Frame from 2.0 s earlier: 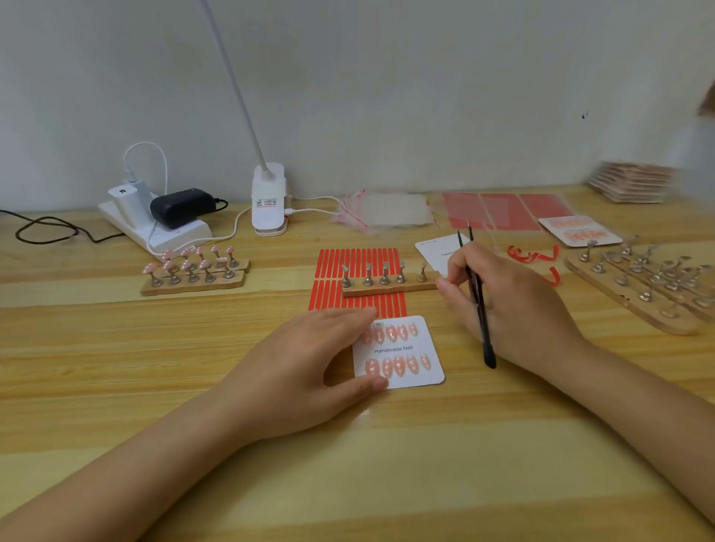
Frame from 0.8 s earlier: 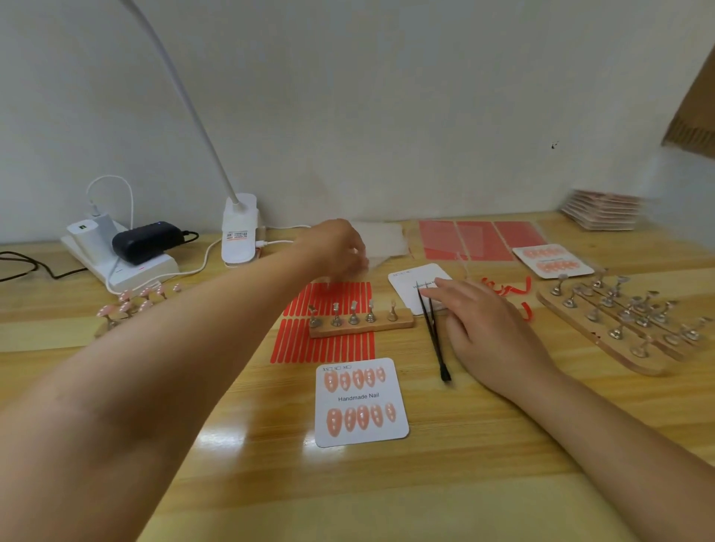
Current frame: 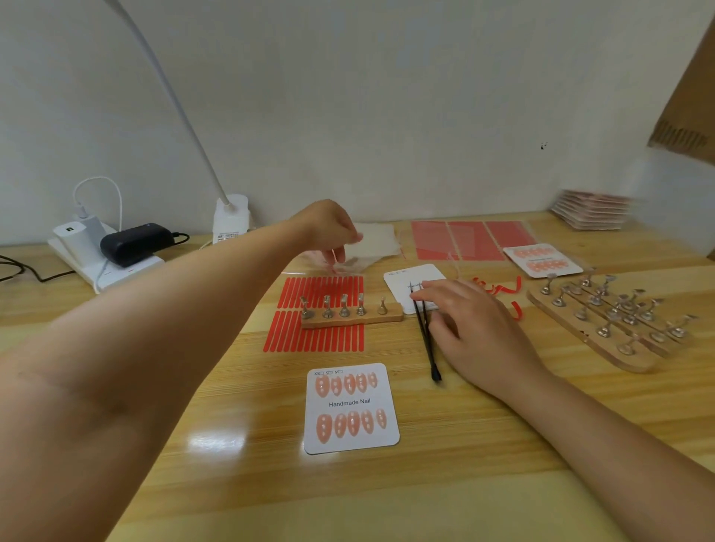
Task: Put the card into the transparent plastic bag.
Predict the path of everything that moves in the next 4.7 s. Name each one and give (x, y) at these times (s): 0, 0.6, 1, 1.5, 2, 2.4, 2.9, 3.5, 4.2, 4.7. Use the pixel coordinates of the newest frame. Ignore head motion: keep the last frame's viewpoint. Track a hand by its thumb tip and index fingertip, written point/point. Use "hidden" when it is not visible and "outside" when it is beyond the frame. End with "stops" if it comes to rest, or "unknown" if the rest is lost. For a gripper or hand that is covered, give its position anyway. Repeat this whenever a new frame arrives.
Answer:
transparent plastic bag: (360, 241) (362, 246) (340, 196) (344, 268) (377, 294) (382, 309) (323, 289) (257, 306) (255, 315) (240, 359)
transparent plastic bag: hidden hidden hidden hidden hidden (414, 302) (398, 289) (389, 186) (334, 245) hidden
left hand: (362, 232)/(357, 242) (362, 246)/(353, 230) (359, 161)/(358, 155) (343, 245)/(369, 240) (350, 251)/(360, 219) (383, 362)/(368, 233) (273, 285)/(283, 242) (270, 306)/(292, 303) (280, 319)/(283, 320) (261, 359)/(270, 357)
right hand: (430, 306)/(405, 287) (427, 309)/(404, 289) (423, 304)/(406, 284) (372, 325)/(373, 299) (424, 279)/(411, 276) (406, 291)/(409, 311) (412, 295)/(394, 262) (417, 171)/(402, 172) (342, 230)/(315, 235) (321, 468)/(305, 363)

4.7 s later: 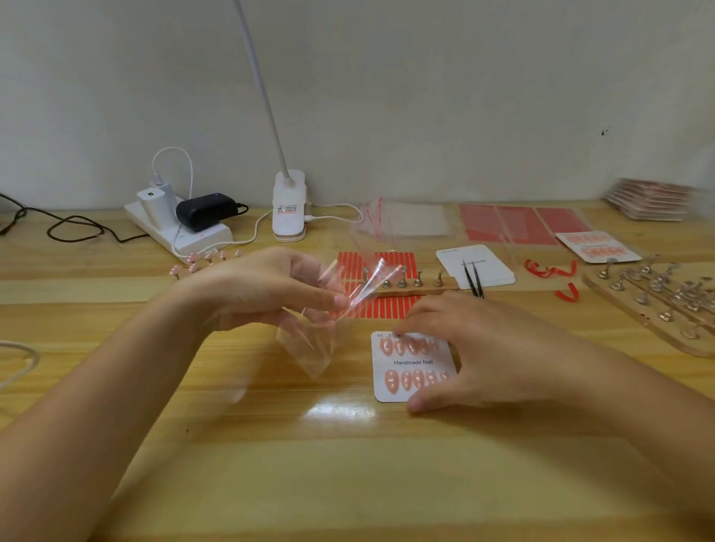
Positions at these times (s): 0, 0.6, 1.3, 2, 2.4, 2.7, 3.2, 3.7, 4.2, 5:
white card with pink fake nails: (413, 365) (413, 368) (437, 325) (429, 302) (407, 265) (415, 255) (482, 240) (486, 253) (516, 275) (476, 283)
transparent plastic bag: (333, 307) (341, 324) (344, 313) (408, 404) (408, 404) (408, 404) (444, 385) (392, 273) (384, 272) (414, 280)
left hand: (347, 311)/(350, 311) (356, 328)/(362, 309) (353, 316)/(368, 301) (431, 266)/(440, 312) (414, 284)/(420, 277) (420, 277)/(430, 262) (487, 416)/(443, 361) (385, 272)/(390, 272) (396, 269)/(392, 262) (416, 299)/(407, 272)
right hand: (398, 411)/(374, 323) (396, 418)/(371, 335) (429, 327)/(410, 291) (426, 313)/(422, 278) (459, 267)/(470, 248) (440, 278)/(438, 296) (521, 247)/(506, 263) (524, 251)/(516, 269) (524, 259)/(541, 280) (484, 286)/(502, 295)

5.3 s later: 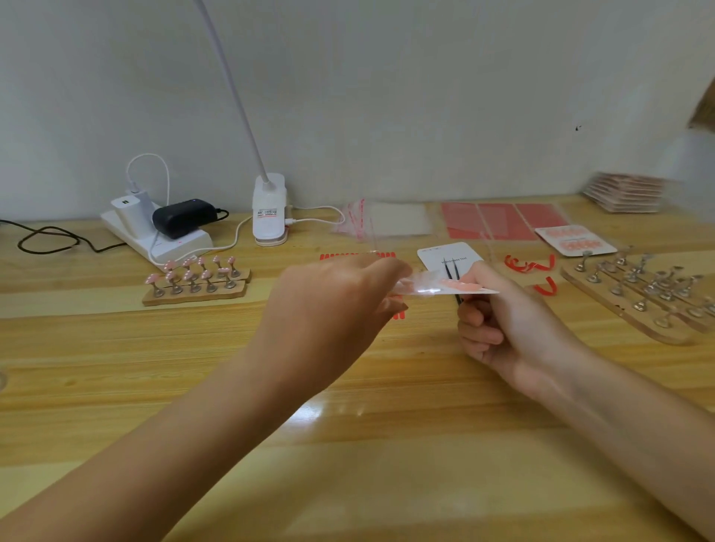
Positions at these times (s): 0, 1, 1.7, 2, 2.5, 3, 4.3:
white card with pink fake nails: (441, 286) (405, 291) (390, 314) (392, 329) (396, 354) (394, 349) (415, 390)
transparent plastic bag: (417, 285) (399, 297) (387, 320) (391, 324) (401, 347) (396, 343) (411, 385)
left hand: (400, 309)/(400, 282) (417, 300)/(423, 289) (392, 261)/(412, 287) (399, 279)/(411, 284) (390, 295)/(437, 295) (388, 277)/(413, 283) (407, 321)/(427, 322)
right hand: (453, 288)/(468, 296) (426, 255)/(430, 246) (427, 261)/(415, 248) (419, 279)/(405, 275) (421, 312)/(389, 308) (427, 284)/(420, 303) (388, 301)/(387, 313)

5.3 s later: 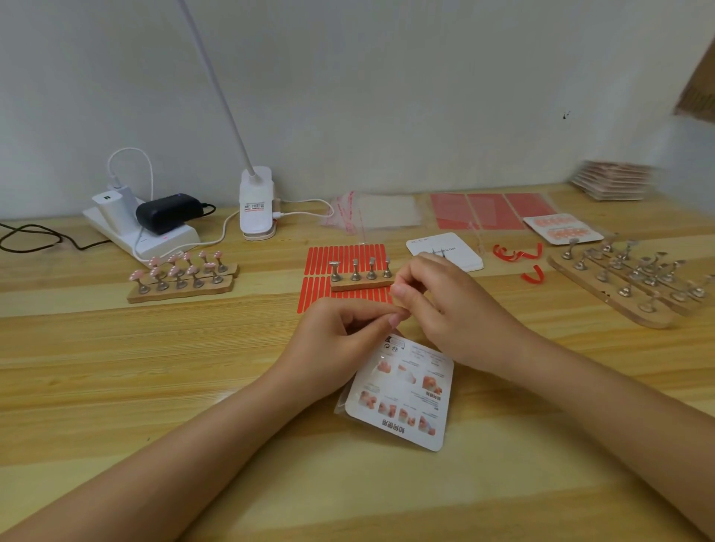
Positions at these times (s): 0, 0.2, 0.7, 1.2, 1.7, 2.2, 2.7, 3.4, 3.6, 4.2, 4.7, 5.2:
white card with pink fake nails: (401, 391) (404, 384) (396, 349) (398, 346) (397, 344) (401, 322) (390, 319) (374, 316) stops
transparent plastic bag: (398, 386) (401, 378) (400, 347) (402, 344) (398, 342) (400, 321) (389, 321) (374, 320) stops
thin clear peel-off strip: (398, 300) (408, 293) (520, 229) (524, 204) hidden hidden hidden hidden hidden hidden hidden hidden
left hand: (399, 316)/(417, 307) (395, 314)/(412, 309) (368, 287)/(388, 284) (368, 284)/(393, 277) (362, 281)/(381, 277) (353, 279)/(356, 284) (379, 281)/(363, 281) (340, 325)/(348, 320) (335, 334)/(348, 324) (342, 354)/(351, 352) (341, 338)/(345, 342) (345, 325)/(334, 354)
right hand: (386, 281)/(396, 300) (408, 261)/(409, 282) (549, 198)/(539, 214) (515, 235)/(507, 234) (542, 205)/(501, 225) (453, 228)/(453, 240) (387, 290)/(383, 283) (394, 338)/(395, 323) (389, 355)/(391, 331) (396, 344)/(396, 340) (397, 336)/(396, 342) (394, 326)/(404, 339)

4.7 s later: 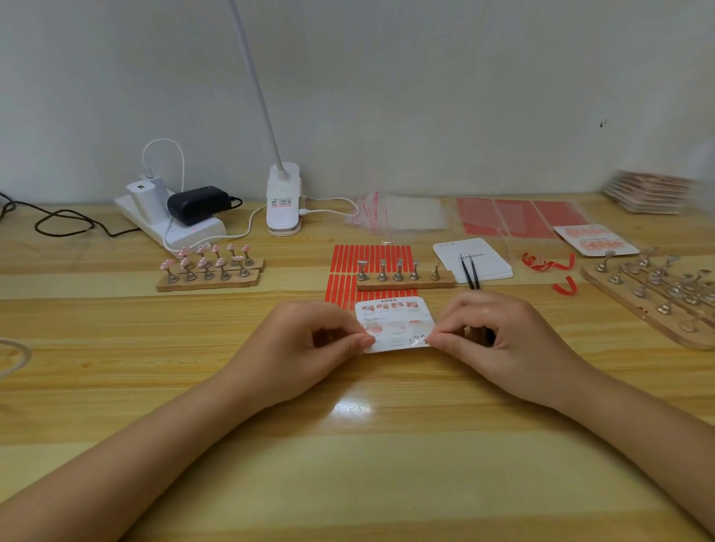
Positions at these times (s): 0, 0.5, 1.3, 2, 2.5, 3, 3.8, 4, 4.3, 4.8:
white card with pink fake nails: (395, 323) (398, 321) (400, 322) (401, 323) (399, 323) (397, 324) (402, 306) (396, 308) (400, 307) (404, 311)
transparent plastic bag: (395, 323) (398, 321) (400, 322) (401, 323) (399, 323) (397, 324) (402, 306) (396, 308) (400, 307) (404, 311)
left hand: (372, 340)/(373, 344) (374, 326)/(361, 355) (378, 312)/(352, 340) (376, 320)/(342, 346) (376, 319)/(345, 345) (374, 320)/(343, 347) (386, 307)/(342, 327) (401, 323)/(379, 297) (379, 309)/(384, 317) (360, 318)/(386, 310)
right hand: (426, 341)/(425, 347) (423, 330)/(433, 344) (431, 312)/(462, 349) (427, 320)/(439, 322) (427, 321)/(444, 342) (417, 326)/(446, 341) (435, 305)/(433, 329) (430, 307)/(432, 330) (437, 300)/(430, 325) (440, 291)/(441, 329)

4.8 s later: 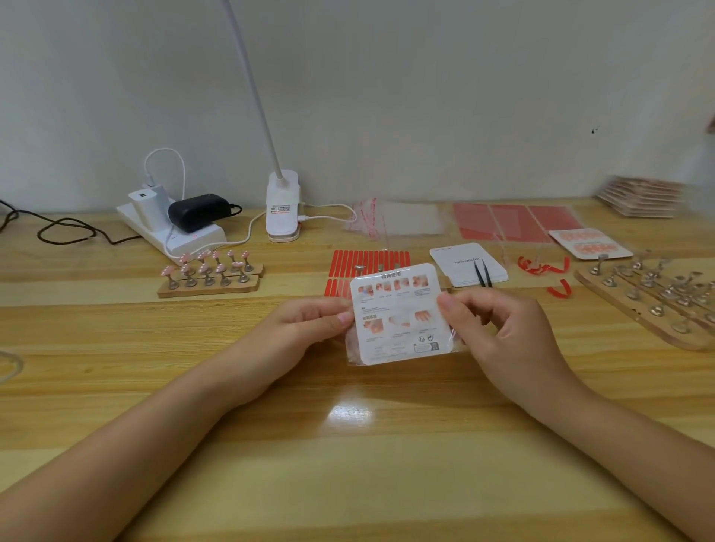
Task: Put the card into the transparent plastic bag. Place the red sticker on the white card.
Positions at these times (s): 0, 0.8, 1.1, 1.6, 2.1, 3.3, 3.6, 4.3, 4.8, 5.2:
white card with pink fake nails: (401, 314) (400, 301) (391, 306) (630, 189) (583, 234) (592, 233) stops
transparent plastic bag: (401, 314) (400, 301) (387, 308) (630, 189) (583, 234) (592, 233) stops
wooden nail holder with metal pegs: (402, 287) (402, 287) (402, 287) (402, 287) (406, 283) (575, 265) (612, 295) (647, 292) (687, 280) (712, 291)
curled red backing strip: (562, 292) (562, 292) (562, 292) (562, 292) (562, 292) (562, 292) (562, 292) (562, 292) (562, 292) (555, 259)
group of wooden nail holders: (652, 297) (652, 297) (652, 297) (652, 297) (652, 297) (684, 282) (693, 278) (710, 279) outside outside
left hand: (357, 321)/(383, 313) (389, 305)/(407, 298) (369, 297)/(395, 297) (353, 270)/(366, 238) (372, 290)/(372, 238) (378, 289)/(385, 244) (379, 292)/(391, 249) (374, 296)/(391, 252) (373, 297)/(389, 252) (377, 297)/(397, 258)
right hand: (435, 294)/(437, 331) (384, 352)/(389, 328) (419, 316)/(405, 311) (577, 197)/(567, 192) (593, 235)/(577, 234) (566, 271)/(569, 271) (602, 284)/(609, 264) (636, 275)/(653, 261) (658, 269)/(670, 249) (560, 263)/(551, 269)

